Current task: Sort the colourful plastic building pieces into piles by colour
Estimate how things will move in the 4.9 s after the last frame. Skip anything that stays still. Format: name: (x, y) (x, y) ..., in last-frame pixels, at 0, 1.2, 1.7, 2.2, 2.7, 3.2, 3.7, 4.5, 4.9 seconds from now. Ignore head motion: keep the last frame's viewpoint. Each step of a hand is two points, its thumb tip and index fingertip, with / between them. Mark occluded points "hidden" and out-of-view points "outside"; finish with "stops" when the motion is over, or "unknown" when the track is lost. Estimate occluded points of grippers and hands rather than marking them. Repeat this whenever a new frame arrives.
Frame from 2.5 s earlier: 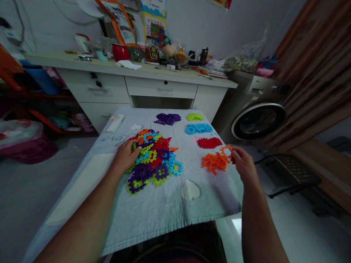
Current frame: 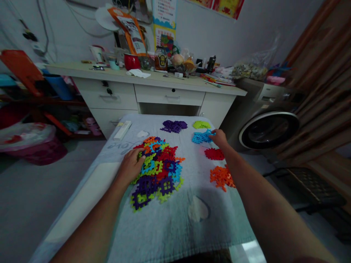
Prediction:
red plastic building piece: hidden (172, 153) (173, 154) (182, 147) (221, 150) hidden hidden hidden hidden
orange plastic building piece: (180, 160) (180, 160) (180, 160) (180, 160) (180, 160) (180, 160) (180, 160) (199, 156) (219, 170)
right hand: (211, 136)/(211, 135) (175, 157)/(173, 153) (177, 154)/(179, 152) (187, 147)/(187, 145) (225, 149)/(224, 148) (215, 147)/(214, 144) (185, 161)/(181, 161) (207, 155)/(203, 153) (225, 169)/(220, 169)

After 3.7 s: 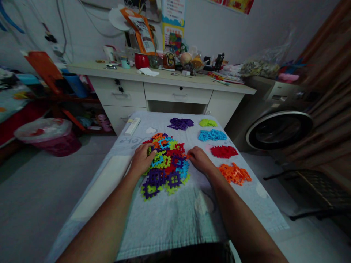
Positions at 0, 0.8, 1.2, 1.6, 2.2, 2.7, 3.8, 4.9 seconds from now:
orange plastic building piece: (187, 156) (205, 153) (225, 167) (236, 170) hidden hidden hidden hidden
purple plastic building piece: hidden (178, 162) (178, 162) (178, 162) (178, 162) (179, 161) (180, 127) hidden
right hand: (191, 157)/(187, 158) (213, 152)/(210, 150) (231, 167)/(226, 166) (241, 171)/(239, 172) (192, 169)/(188, 165) (181, 167)/(179, 163) (181, 127)/(181, 126) (171, 138)/(167, 138)

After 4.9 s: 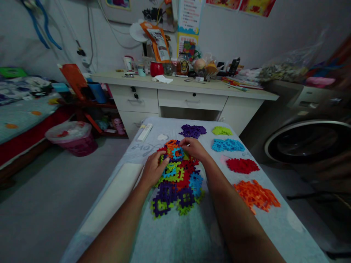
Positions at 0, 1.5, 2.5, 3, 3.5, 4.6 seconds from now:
orange plastic building piece: (177, 147) (255, 190) hidden hidden hidden hidden
light blue plastic building piece: (178, 153) (178, 153) (178, 153) (184, 154) (222, 140) hidden
right hand: (183, 148)/(180, 147) (265, 193)/(259, 185) (202, 167)/(196, 164) (189, 155)/(183, 149) (223, 138)/(225, 137) (201, 158)/(198, 153)

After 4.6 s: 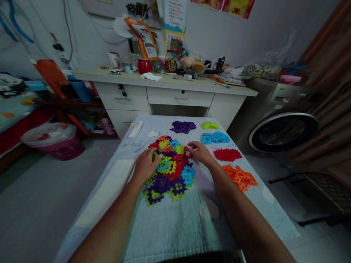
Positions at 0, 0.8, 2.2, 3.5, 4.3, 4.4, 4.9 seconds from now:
red plastic building piece: (180, 160) (180, 160) (183, 161) (234, 153) hidden hidden hidden

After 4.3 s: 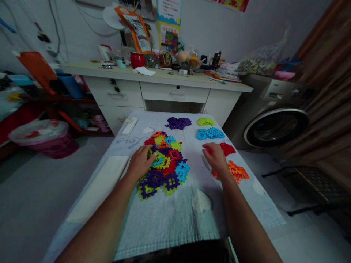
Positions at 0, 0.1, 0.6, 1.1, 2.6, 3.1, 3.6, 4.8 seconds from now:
light blue plastic building piece: (183, 169) (183, 169) (183, 168) (189, 153) hidden hidden hidden hidden
purple plastic building piece: (181, 161) (181, 161) (181, 161) (181, 161) (181, 161) (181, 161) (182, 157) (179, 123)
right hand: (205, 150)/(203, 148) (194, 157)/(192, 154) (188, 168)/(185, 165) (195, 154)/(195, 153) (189, 153)/(187, 151) (186, 164)/(187, 161) (188, 156)/(187, 154) (181, 121)/(179, 119)

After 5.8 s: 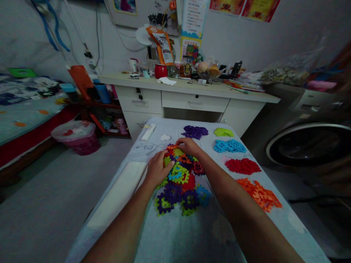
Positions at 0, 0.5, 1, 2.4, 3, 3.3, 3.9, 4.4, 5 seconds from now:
orange plastic building piece: (173, 148) (205, 146) (260, 189) (262, 195) hidden hidden hidden hidden hidden
red plastic building piece: (198, 168) (198, 168) (198, 168) (198, 168) (198, 168) (198, 168) (230, 160) (232, 164) hidden
left hand: (172, 161)/(169, 152) (173, 162)/(172, 156) (174, 164)/(173, 159) (173, 162)/(171, 157) stops
right hand: (179, 147)/(176, 148) (212, 149)/(211, 148) (273, 197)/(268, 193) (273, 203)/(269, 200) (215, 178)/(213, 173) (197, 174)/(196, 164) (229, 160)/(226, 156) (240, 164)/(235, 160) (201, 169)/(199, 158)

